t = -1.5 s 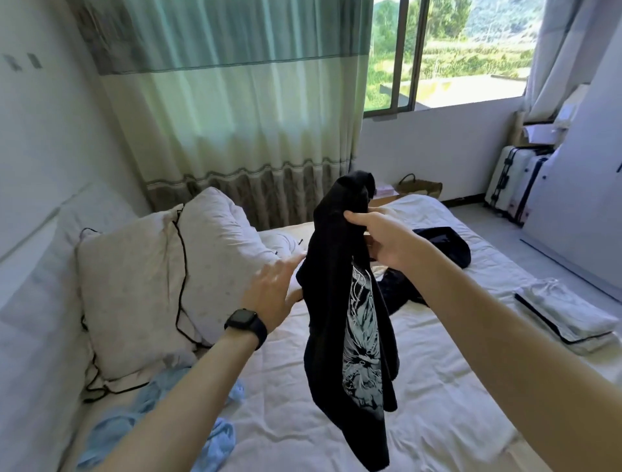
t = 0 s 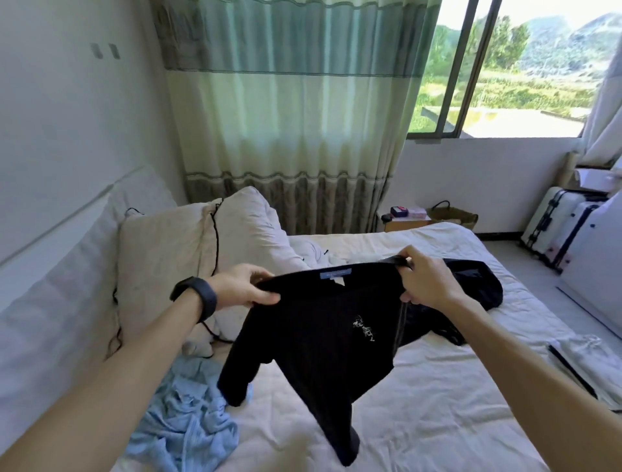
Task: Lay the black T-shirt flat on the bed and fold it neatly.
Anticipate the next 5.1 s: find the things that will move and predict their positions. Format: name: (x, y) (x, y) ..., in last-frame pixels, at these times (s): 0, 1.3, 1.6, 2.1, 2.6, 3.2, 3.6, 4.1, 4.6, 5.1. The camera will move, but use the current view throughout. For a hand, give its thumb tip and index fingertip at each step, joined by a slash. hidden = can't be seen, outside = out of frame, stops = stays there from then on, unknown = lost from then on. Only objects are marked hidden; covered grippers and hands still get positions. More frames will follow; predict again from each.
black T-shirt with butterfly print: (326, 336) (304, 397) (340, 431) outside (331, 446) (312, 408) (316, 428) (317, 431) (323, 442) (323, 447)
left hand: (278, 299)/(280, 290) (222, 340)/(224, 336) (215, 326)/(222, 322) (240, 469)/(227, 460) (248, 347)/(247, 345) (258, 335)/(257, 333) (293, 433)/(290, 413) outside outside outside
right hand: (400, 266)/(394, 265) (422, 307)/(430, 316) (454, 336)/(458, 338) (527, 427)/(526, 421) (401, 331)/(400, 328) (353, 327)/(352, 323) (349, 430)/(357, 412) outside outside outside

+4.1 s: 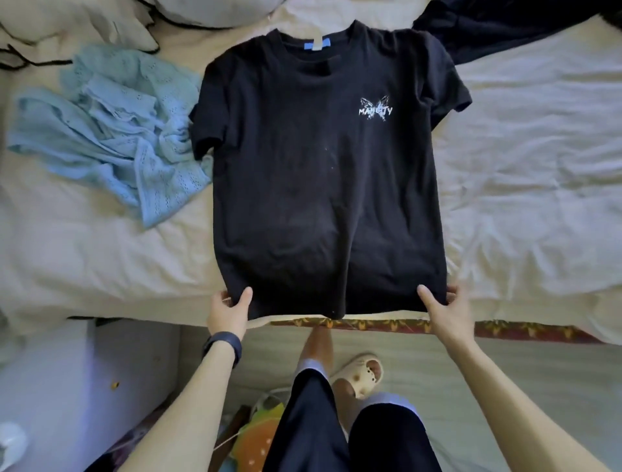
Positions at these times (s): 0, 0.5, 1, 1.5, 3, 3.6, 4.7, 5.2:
black T-shirt with butterfly print: (326, 175) (331, 191) (330, 197) (333, 196) (329, 176) (396, 139) (412, 120) (344, 170)
left hand: (249, 289)/(238, 290) (229, 304)/(229, 302) (219, 322)/(215, 314) (226, 325)/(204, 311) (386, 148)/(386, 123) (489, 72)/(491, 52) (473, 4)/outside (349, 94)/(341, 74)
right hand: (420, 286)/(433, 288) (466, 295)/(461, 298) (461, 305)/(465, 312) (463, 323)/(470, 320) (482, 76)/(482, 88) (500, 90)/(504, 114) (492, 91)/(499, 90) (404, 144)/(402, 162)

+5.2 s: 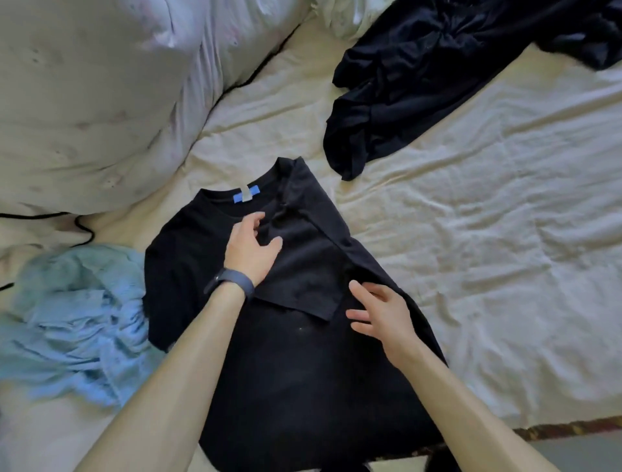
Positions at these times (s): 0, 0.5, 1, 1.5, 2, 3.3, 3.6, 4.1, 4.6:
black T-shirt with butterfly print: (296, 331) (303, 320) (303, 312) (295, 316) (284, 317) (231, 351) (231, 350) (191, 361) (166, 384)
left hand: (279, 240)/(265, 216) (331, 170)/(322, 169) (333, 179)/(327, 164) (306, 231)/(296, 215) (358, 273)/(322, 250) (147, 344)/(160, 350) (157, 324)/(154, 332) (95, 322)/(82, 318) (112, 335)/(105, 325)
right hand: (352, 283)/(361, 284) (385, 241)/(381, 245) (364, 255)/(366, 258) (353, 278)/(368, 282) (311, 230)/(300, 204) (180, 327)/(183, 310) (157, 306)/(163, 286) (66, 278)/(72, 272) (105, 275)/(96, 280)

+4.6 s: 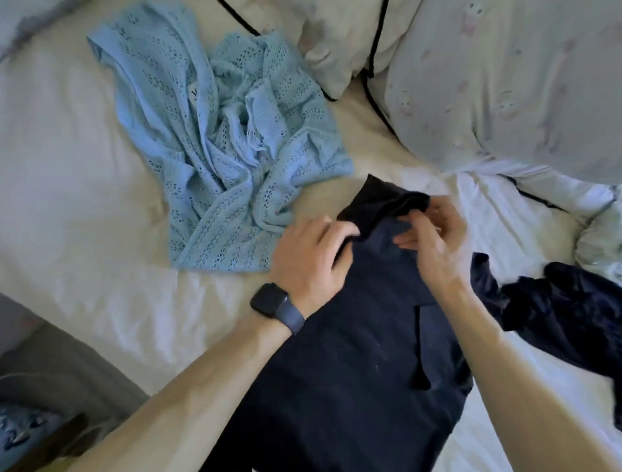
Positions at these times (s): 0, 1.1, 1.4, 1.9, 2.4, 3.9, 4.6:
black T-shirt with butterfly print: (364, 346) (368, 340) (366, 341) (376, 341) (370, 359) outside (378, 356)
left hand: (346, 241)/(352, 228) (331, 247)/(317, 243) (342, 248)/(343, 221) (340, 285)/(359, 261) (233, 394)/(206, 365) outside (348, 218)/(343, 218)
right hand: (417, 212)/(413, 208) (363, 199)/(369, 200) (383, 232)/(402, 214) (342, 316)/(366, 292) outside outside (510, 392)/(505, 393)

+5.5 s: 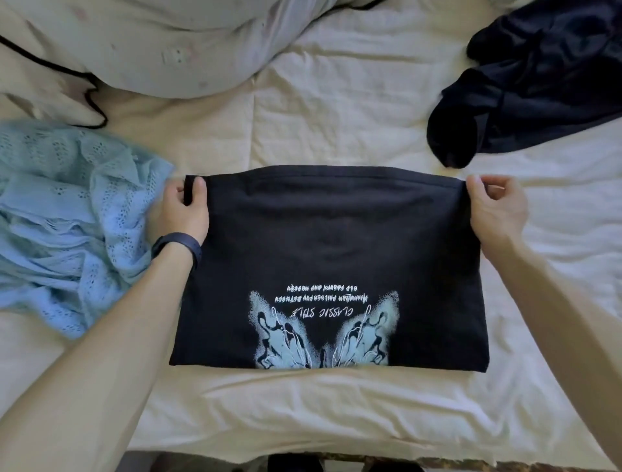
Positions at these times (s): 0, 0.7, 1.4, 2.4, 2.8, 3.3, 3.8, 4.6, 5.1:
black T-shirt with butterfly print: (332, 268) (335, 269) (331, 280) (337, 278) (334, 269) (353, 286) (300, 282) (237, 278) (239, 264)
left hand: (196, 180)/(192, 193) (188, 342)/(194, 354) (285, 356)/(264, 314) (278, 243)/(267, 209) (449, 381)/(451, 332) (414, 311)/(420, 327) (386, 355)/(387, 355) (184, 358)/(188, 373) (199, 313)/(181, 283)
right hand: (474, 171)/(477, 180) (472, 361)/(469, 369) (385, 351)/(412, 324) (452, 233)/(472, 200) (506, 330)/(505, 294) (493, 258)/(476, 270) (433, 230)/(440, 224) (205, 231)/(214, 209) (245, 271)/(250, 255)

